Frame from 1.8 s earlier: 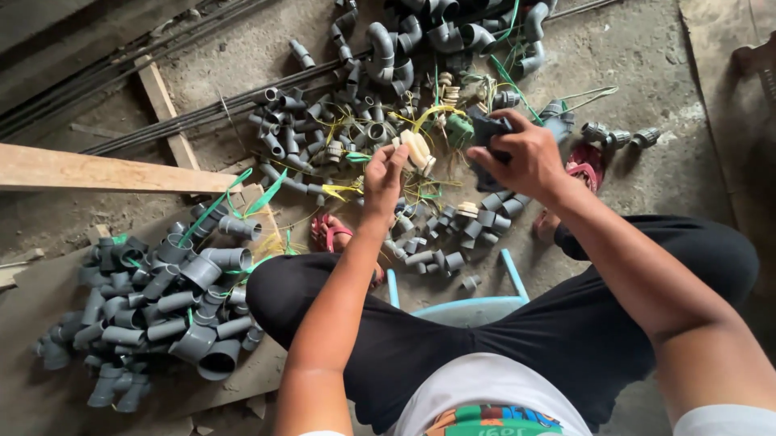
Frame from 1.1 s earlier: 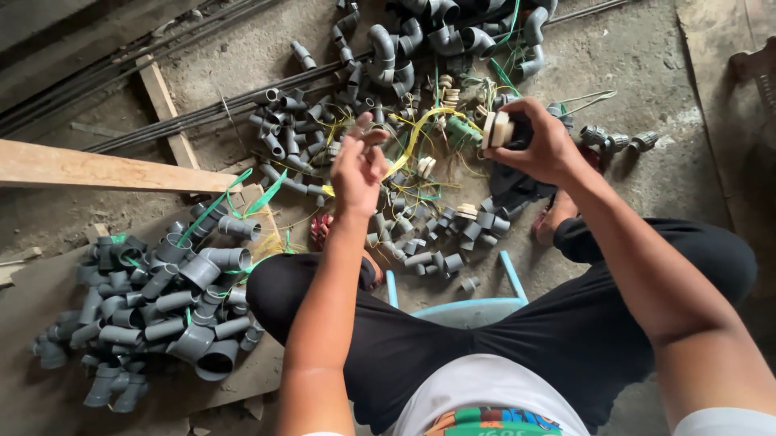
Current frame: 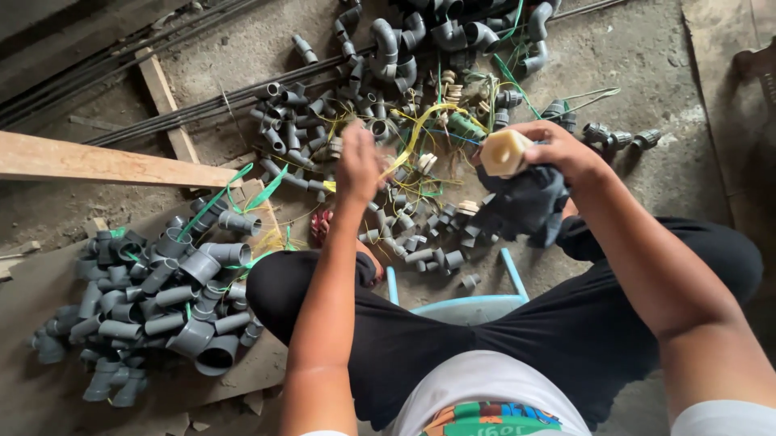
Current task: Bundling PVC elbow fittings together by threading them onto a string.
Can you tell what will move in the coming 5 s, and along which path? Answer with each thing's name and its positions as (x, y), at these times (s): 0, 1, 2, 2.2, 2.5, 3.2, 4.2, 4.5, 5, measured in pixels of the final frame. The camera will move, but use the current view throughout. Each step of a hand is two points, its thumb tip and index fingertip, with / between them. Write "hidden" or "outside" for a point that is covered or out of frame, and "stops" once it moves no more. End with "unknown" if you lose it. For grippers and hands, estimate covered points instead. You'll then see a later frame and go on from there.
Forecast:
dark blue-grey cloth: (524, 203) (509, 194) (499, 193) (494, 186) (491, 187) (488, 184) (492, 188) (496, 184) (518, 197)
cream threaded fitting: (504, 153) (480, 149) (473, 147) (467, 153) (465, 154) (443, 154) (440, 156) (412, 155) (391, 160)
thin blue pen-like tool: hidden (443, 152) (447, 154) (440, 159) (442, 164) hidden hidden (466, 158) (533, 153)
left hand: (366, 131)/(363, 118) (428, 154)/(428, 157) (427, 157)/(429, 157) (441, 163)/(439, 160) (447, 166)/(444, 162) (435, 157)/(439, 168) (434, 161)/(435, 170) (415, 160)/(408, 160) (407, 170)/(389, 167)
right hand: (523, 157)/(484, 138) (484, 167)/(476, 116) (480, 155)/(485, 131) (470, 163)/(473, 127) (469, 172)/(481, 145) (469, 158)/(465, 149) (469, 153)/(466, 152) (493, 132)/(480, 142) (538, 142)/(524, 149)

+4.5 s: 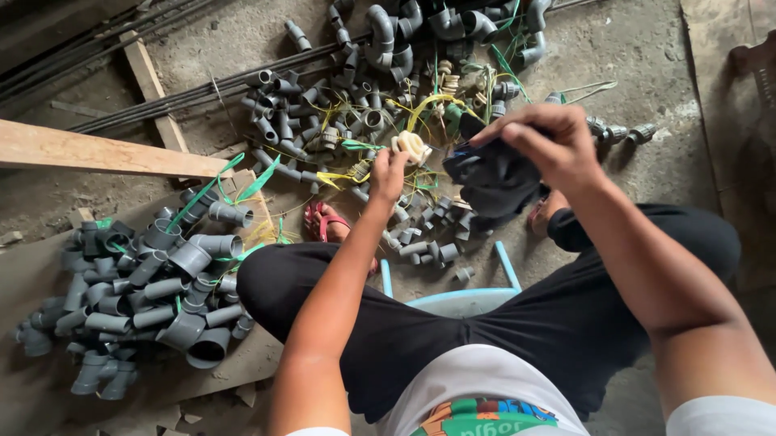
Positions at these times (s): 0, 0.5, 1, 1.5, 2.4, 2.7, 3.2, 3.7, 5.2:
dark blue-grey cloth: (497, 178) (520, 191) (501, 182) (493, 177) (464, 233) (469, 174) (482, 176) (452, 114) (482, 164)
cream threaded fitting: (410, 148) (388, 153) (402, 134) stops
cream threaded fitting: (462, 201) (462, 201) (462, 201) (462, 201) (460, 187) (439, 145) (437, 140) hidden (449, 162)
thin blue pen-like tool: (467, 150) (536, 147) (465, 153) (445, 152) hidden hidden hidden hidden hidden
left hand: (413, 152)/(405, 152) (404, 163)/(385, 160) (455, 179)/(465, 153) (438, 152)/(443, 155) (354, 120)/(362, 119) (384, 127)/(388, 130) (434, 142)/(433, 136) (438, 154)/(434, 149) (445, 178)/(439, 142)
right hand: (496, 125)/(482, 135) (541, 135)/(526, 142) (478, 141)/(474, 138) (455, 154)/(451, 138) (460, 193)/(466, 179) (448, 155)/(447, 114) (471, 145)/(484, 93) (466, 148)/(474, 83) (462, 135)/(479, 114)

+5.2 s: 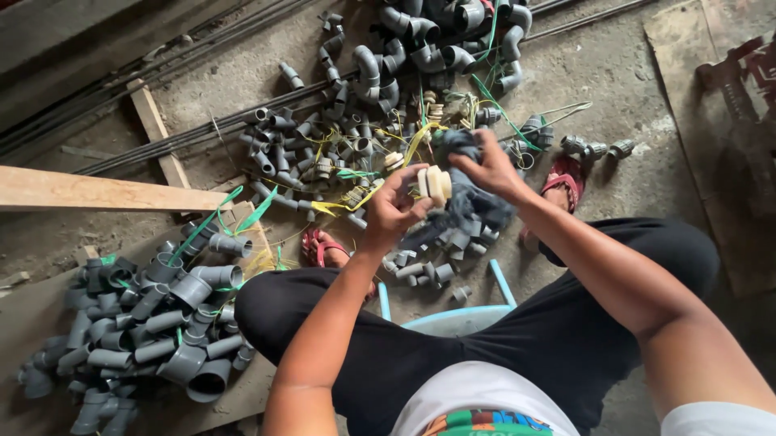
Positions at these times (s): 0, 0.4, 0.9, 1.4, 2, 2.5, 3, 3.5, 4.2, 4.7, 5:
dark blue-grey cloth: (468, 185) (460, 187) (455, 196) (443, 215) (454, 205) (442, 207) (453, 192) (449, 190) (443, 199) (442, 203) (478, 204)
cream threaded fitting: (434, 185) (420, 179) (399, 169) (371, 164) (382, 172) (396, 176) (414, 171) (407, 169) (383, 167) (408, 193) (413, 195)
left hand: (431, 200)/(424, 167) (426, 184)/(414, 168) (374, 158)/(400, 168) (351, 159)/(383, 165) (360, 159)/(381, 176) (386, 172)/(405, 175) (411, 174)/(417, 175) (414, 167)/(410, 168) (379, 170)/(398, 171) (415, 198)/(418, 175) (417, 193)/(418, 181)
right hand: (446, 160)/(462, 139) (440, 168)/(430, 142) (444, 177)/(442, 145) (424, 214)/(411, 187) (432, 196)/(421, 166) (432, 201)/(418, 167) (447, 187)/(431, 151) (448, 196)/(426, 158) (440, 191)/(423, 167) (450, 223)/(423, 189) (471, 187)/(461, 154)

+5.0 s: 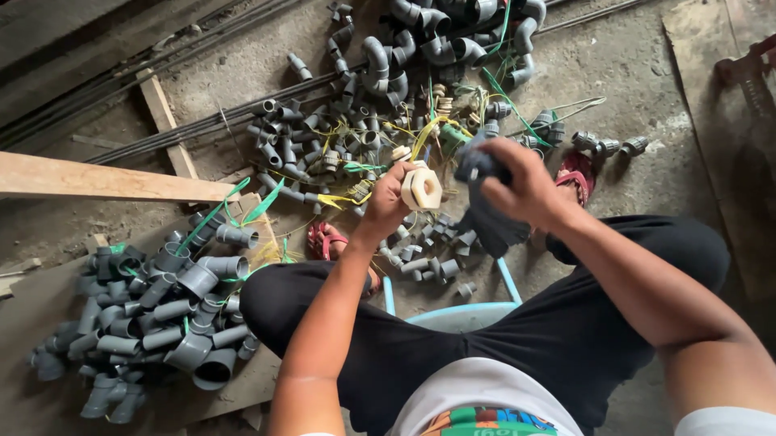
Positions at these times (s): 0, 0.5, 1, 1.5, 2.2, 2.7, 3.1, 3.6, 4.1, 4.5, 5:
dark blue-grey cloth: (487, 200) (436, 191) (442, 198) (434, 191) (485, 220) (464, 222) (463, 213) (498, 197) (463, 208) (462, 205) (469, 200)
cream threaded fitting: (421, 189) (400, 177) (407, 176) (424, 194) (450, 222) (417, 177) (423, 181) (430, 186) (434, 199) (437, 190) (448, 179)
left hand: (426, 187)/(427, 176) (400, 162)/(409, 171) (411, 172)/(411, 170) (408, 184)/(408, 185) (441, 209)/(449, 174) (413, 184)/(410, 160) (421, 195)/(426, 190) (415, 187)/(425, 164) (423, 191)/(428, 159) (432, 190)/(422, 171) (431, 187)/(427, 178)
right hand: (480, 183)/(471, 149) (446, 219)/(422, 199) (445, 212)/(425, 169) (446, 214)/(423, 180) (463, 189)/(443, 187) (448, 180)/(451, 191) (457, 203)/(443, 177) (483, 184)/(462, 164) (440, 223)/(423, 178) (446, 212)/(428, 172) (456, 206)/(447, 158)

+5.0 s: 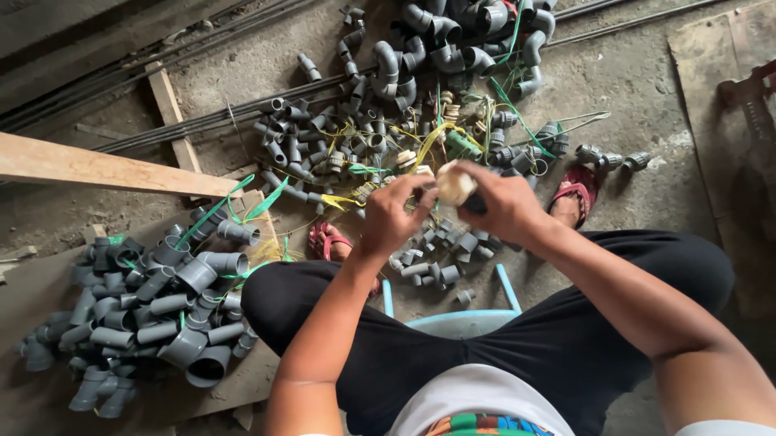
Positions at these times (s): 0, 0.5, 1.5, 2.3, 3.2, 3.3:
dark blue-grey cloth: (477, 206) (496, 214) (487, 231) (486, 218) (563, 201) (565, 200)
cream threaded fitting: (456, 184) (481, 153) (455, 170) (423, 177) (413, 195) (408, 192)
thin blue pen-like tool: hidden (397, 169) (435, 186) (463, 179) (600, 136) hidden
left hand: (440, 191)/(436, 183) (405, 167)/(407, 167) (431, 188)/(429, 187) (426, 201)/(418, 163) (420, 221)/(415, 229) (422, 205)/(408, 219)
right hand: (462, 212)/(456, 164) (504, 158)/(481, 127) (470, 172)/(463, 169) (458, 169)/(452, 164) (611, 141)/(609, 148) (609, 121)/(608, 122)

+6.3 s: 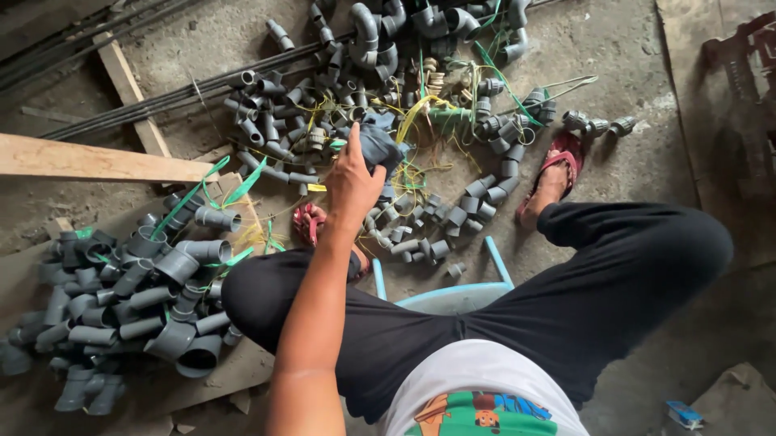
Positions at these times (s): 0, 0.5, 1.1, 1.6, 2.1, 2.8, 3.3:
dark blue-grey cloth: (378, 145) (369, 141) (391, 150) (448, 198) (528, 175) (480, 182) (472, 199)
left hand: (377, 171)/(356, 126) (369, 169)/(344, 125) (389, 171)/(370, 126) (431, 183)/(420, 203) (527, 199)/(516, 142) (484, 197)/(473, 170) (474, 202)/(463, 168)

